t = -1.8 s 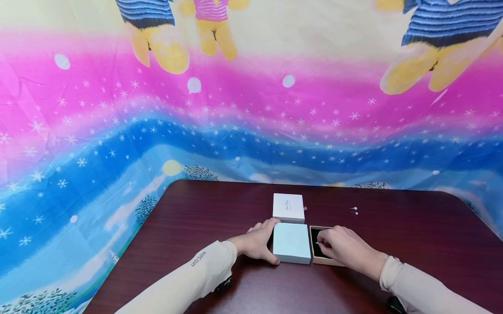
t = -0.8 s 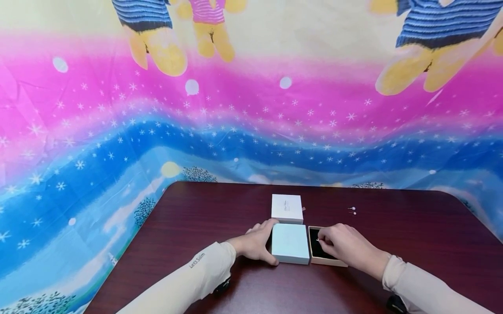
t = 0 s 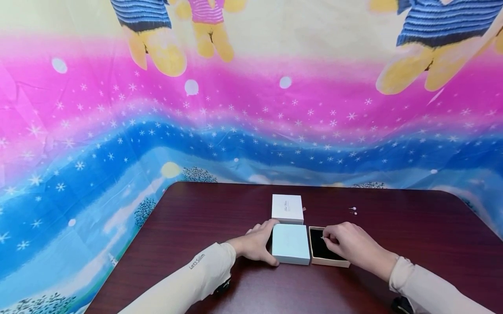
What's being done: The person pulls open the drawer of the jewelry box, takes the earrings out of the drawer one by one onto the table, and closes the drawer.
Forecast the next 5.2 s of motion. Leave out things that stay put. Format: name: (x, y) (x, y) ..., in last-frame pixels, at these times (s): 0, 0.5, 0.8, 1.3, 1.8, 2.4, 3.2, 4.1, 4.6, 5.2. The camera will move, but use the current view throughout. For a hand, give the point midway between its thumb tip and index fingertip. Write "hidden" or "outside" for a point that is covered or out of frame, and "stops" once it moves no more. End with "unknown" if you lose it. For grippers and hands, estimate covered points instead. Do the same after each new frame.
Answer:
small silver earring: (322, 238) (325, 237) (327, 235) (331, 234) (336, 234) (344, 233) (353, 230) (361, 231) stops
right hand: (328, 241) (330, 240) (333, 239) (336, 238) (342, 237) (348, 235) (357, 232) (366, 235) stops

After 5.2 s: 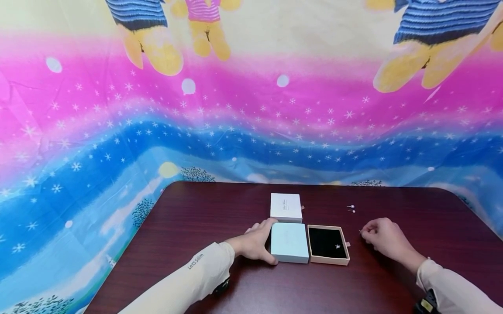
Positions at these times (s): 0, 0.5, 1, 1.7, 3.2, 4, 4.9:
right hand: (366, 235) (367, 237) (367, 238) (367, 239) (366, 228) (359, 227) (349, 229)

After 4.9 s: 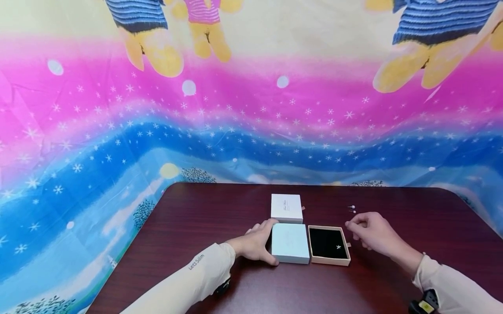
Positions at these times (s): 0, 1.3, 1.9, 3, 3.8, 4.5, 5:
right hand: (349, 229) (341, 246) (341, 251) (343, 252) (348, 251) stops

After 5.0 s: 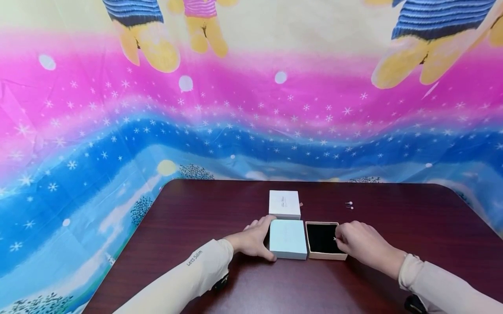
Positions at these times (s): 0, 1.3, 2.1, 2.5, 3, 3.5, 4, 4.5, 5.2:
small silver earring: (335, 238) (340, 229) (347, 225) (351, 224) (356, 224) (359, 224) (360, 227) (360, 230) (360, 232)
right hand: (345, 243) (345, 233) (352, 227) (356, 228) (361, 228) (364, 229) (365, 232) (367, 235) (365, 236)

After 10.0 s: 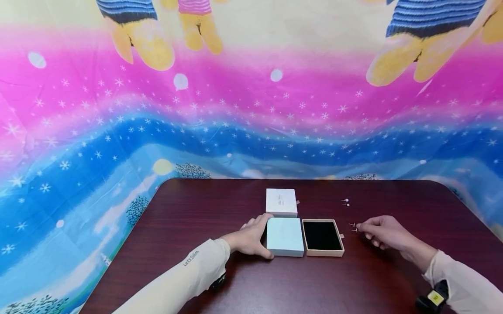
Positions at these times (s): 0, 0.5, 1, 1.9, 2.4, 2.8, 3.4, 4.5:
right hand: (362, 232) (356, 233) (352, 233) (348, 236) (344, 238) (343, 238) (342, 240) (340, 242)

